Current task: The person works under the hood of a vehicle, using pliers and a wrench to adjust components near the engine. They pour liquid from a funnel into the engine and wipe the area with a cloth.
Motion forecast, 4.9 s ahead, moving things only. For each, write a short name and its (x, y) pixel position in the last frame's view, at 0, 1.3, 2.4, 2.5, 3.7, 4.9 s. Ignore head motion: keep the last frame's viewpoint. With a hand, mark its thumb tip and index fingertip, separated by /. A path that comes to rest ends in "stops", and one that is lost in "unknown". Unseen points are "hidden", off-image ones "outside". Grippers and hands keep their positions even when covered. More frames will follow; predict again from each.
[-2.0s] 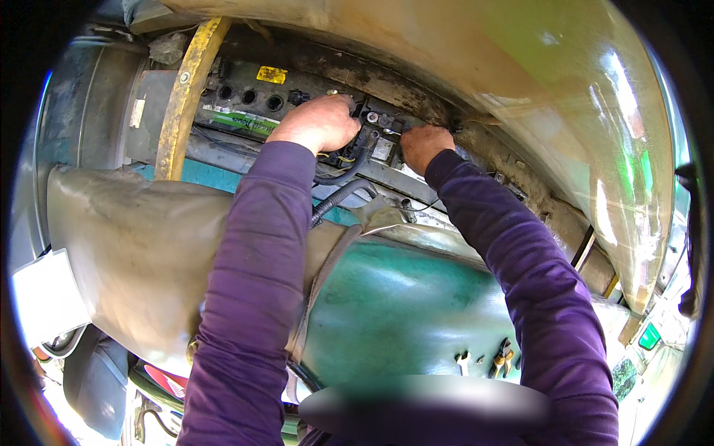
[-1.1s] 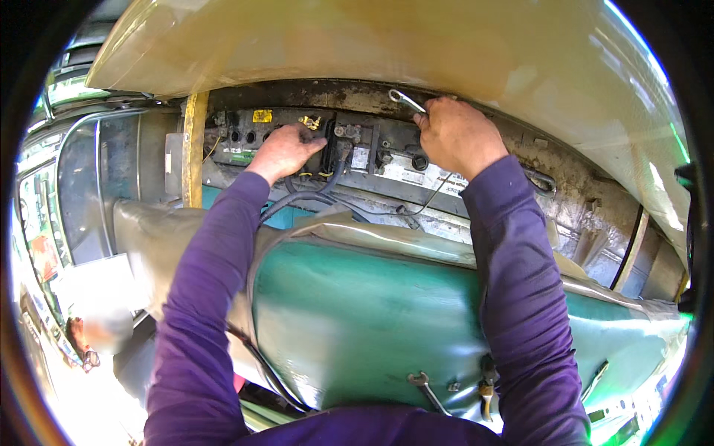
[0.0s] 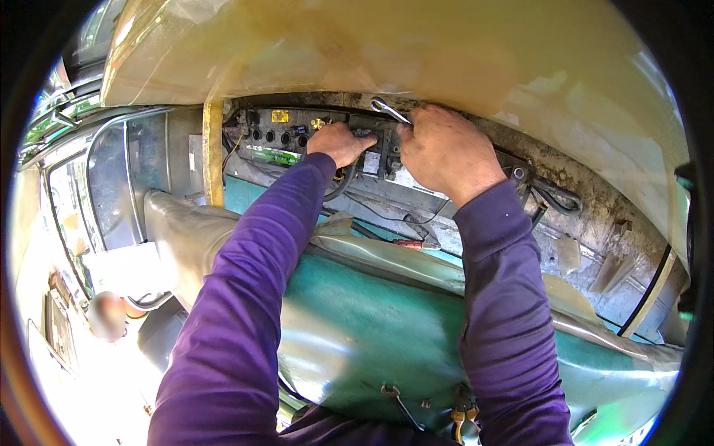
silver combination wrench: hidden (390, 109) outside outside (495, 432) (481, 435)
small gray terminal cover: (363, 134) (307, 167) (262, 358) hidden hidden hidden
left hand: (374, 141)/(344, 142) (325, 195)/(318, 141) (276, 357)/(263, 346) (312, 345)/(304, 341) (341, 407)/(337, 394) (381, 370)/(376, 364)

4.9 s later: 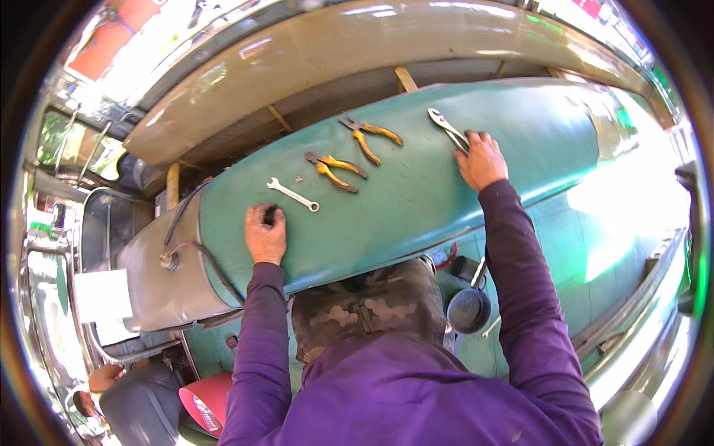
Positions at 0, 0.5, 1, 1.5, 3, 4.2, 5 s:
dark plastic water dipper with handle: (469, 311) (469, 311) (479, 313) (530, 280) (211, 145) (214, 163) (200, 157)
silver slip-joint pliers: (448, 128) (453, 132) (453, 132) (453, 132) (347, 93) (271, 154) (270, 158)
left hand: (278, 212)/(273, 207) (276, 205)/(268, 201) (379, 307)/(379, 292) (480, 334)/(480, 320) (207, 161)/(208, 170) (215, 181)/(210, 193) (206, 166)/(208, 178)
right hand: (464, 149)/(471, 144) (473, 331)/(474, 344) (476, 332)/(475, 337) (522, 322)/(513, 323) (339, 98)/(343, 91) (277, 151)/(280, 148) (276, 151)/(278, 149)

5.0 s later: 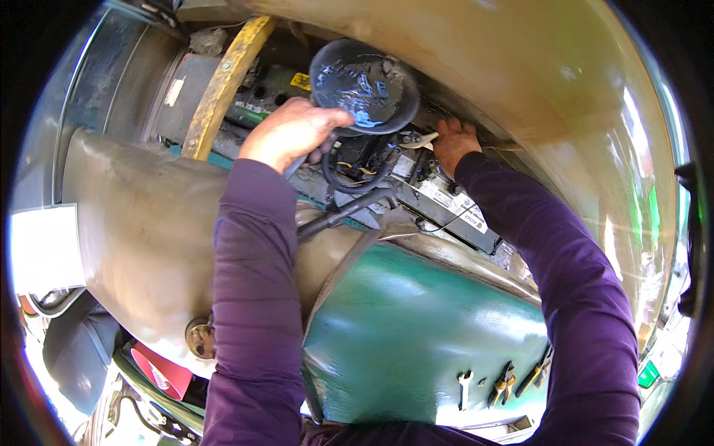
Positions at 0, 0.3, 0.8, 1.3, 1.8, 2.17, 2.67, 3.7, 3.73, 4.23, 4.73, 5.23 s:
silver slip-joint pliers: (423, 140) (423, 140) (423, 140) (419, 155) (417, 154) (420, 150) hidden (418, 154) (418, 154) (420, 155) stops
right hand: (445, 155)/(445, 148) (383, 192)/(390, 185) (446, 148)/(448, 142) (421, 184)/(426, 172) (397, 172)/(403, 167) (422, 189)/(425, 181) (381, 175)/(387, 177) (405, 193)/(408, 178) (414, 192)/(418, 179) (364, 176)/(373, 175) (443, 133)/(441, 122) (436, 207)/(441, 180)

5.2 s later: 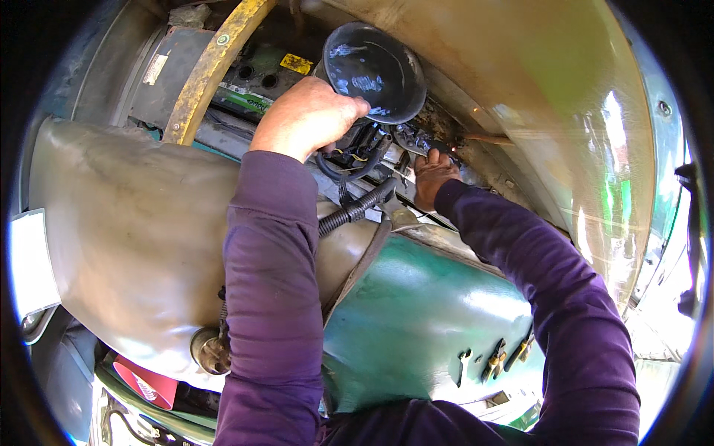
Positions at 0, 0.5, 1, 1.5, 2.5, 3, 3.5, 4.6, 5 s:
dark plastic water dipper with handle: (374, 74) (375, 73) (376, 73) (375, 74) (374, 74) (380, 94) (373, 99) (457, 116) (553, 317)
silver slip-joint pliers: (411, 145) (410, 144) (416, 145) (413, 135) (397, 135) (494, 189) (483, 182) (546, 410) (427, 373)
left hand: (370, 108)/(339, 128) (370, 104)/(343, 122) (368, 104)/(339, 123) (370, 106)/(340, 127) (367, 103)/(335, 125) (351, 120)/(314, 132) (350, 121)/(312, 124) (432, 129)/(394, 117) (527, 385)/(529, 349)
right hand: (422, 194)/(426, 167) (401, 191)/(407, 184) (433, 191)/(432, 172) (439, 176)/(432, 148) (368, 167)/(367, 168) (481, 223)/(482, 211) (469, 213)/(465, 208) (528, 407)/(530, 399) (418, 374)/(415, 375)

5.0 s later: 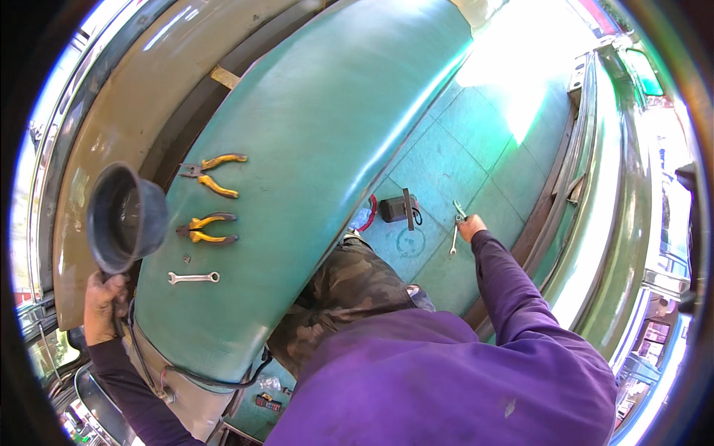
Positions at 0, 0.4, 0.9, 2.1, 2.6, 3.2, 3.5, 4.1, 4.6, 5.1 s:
dark plastic water dipper with handle: (126, 217) (369, 203) (463, 173) (448, 183) (448, 183) hidden hidden hidden hidden hidden
silver slip-joint pliers: (460, 212) (443, 232) (442, 244) (442, 244) (442, 244) hidden hidden hidden hidden hidden
red and blue cloth: (364, 215) (364, 215) (364, 215) hidden (369, 259) (134, 282) (128, 249) (142, 227) (149, 228) (173, 250)
left hand: (119, 275)/(117, 270) (365, 290)/(333, 274) (462, 220)/(453, 211) (212, 377)/(225, 311) (245, 329)/(254, 295) (151, 295)/(169, 269) (104, 289)/(107, 294) (108, 297)/(110, 299) stops
right hand: (456, 224)/(461, 227) (438, 220)/(444, 218) (472, 194)/(454, 200) (336, 206)/(336, 199) (393, 247)/(383, 241) (150, 275)/(140, 260) (133, 243)/(127, 231) (163, 247)/(163, 248) (162, 248)/(162, 247) (167, 241)/(171, 232)

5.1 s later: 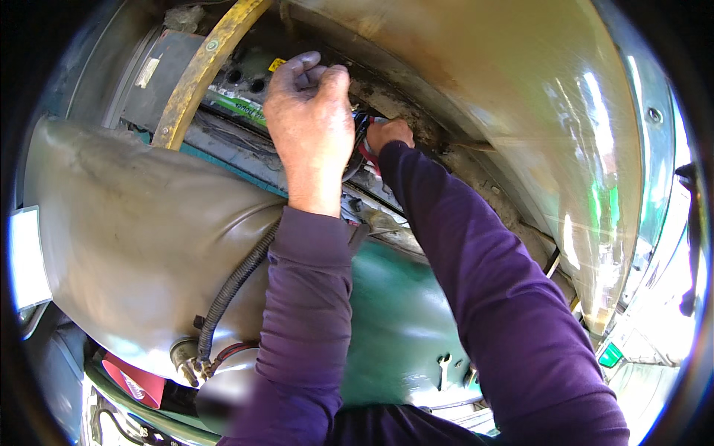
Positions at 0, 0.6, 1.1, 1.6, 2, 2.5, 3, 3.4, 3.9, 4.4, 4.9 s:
red and blue cloth: (369, 149) (432, 126) (442, 196) (436, 172) (432, 174) (403, 157) (389, 139) (405, 159) (437, 186) (450, 198) (445, 199)
black battery cable with terminal clamp: (353, 167) (353, 167) (353, 167) (333, 168) (351, 165) (360, 170) (361, 163) (361, 172) (360, 171) (353, 174) (355, 176)
left hand: (340, 67)/(323, 59) (341, 68)/(325, 58) (378, 143)/(358, 138) (347, 162)/(338, 153) (375, 160)/(359, 161) (385, 162)/(370, 151) (383, 148)/(368, 145) (382, 152)/(371, 147) (391, 161)/(371, 151) (375, 165)/(365, 149) (374, 165)/(365, 154)
right hand: (380, 131)/(389, 131) (381, 142)/(379, 133) (442, 172)/(436, 165) (449, 154)/(454, 145) (445, 152)/(440, 144) (390, 144)/(393, 131) (386, 121)/(391, 122) (404, 125)/(410, 124) (438, 159)/(441, 163) (459, 175)/(456, 170) (452, 175)/(446, 170)

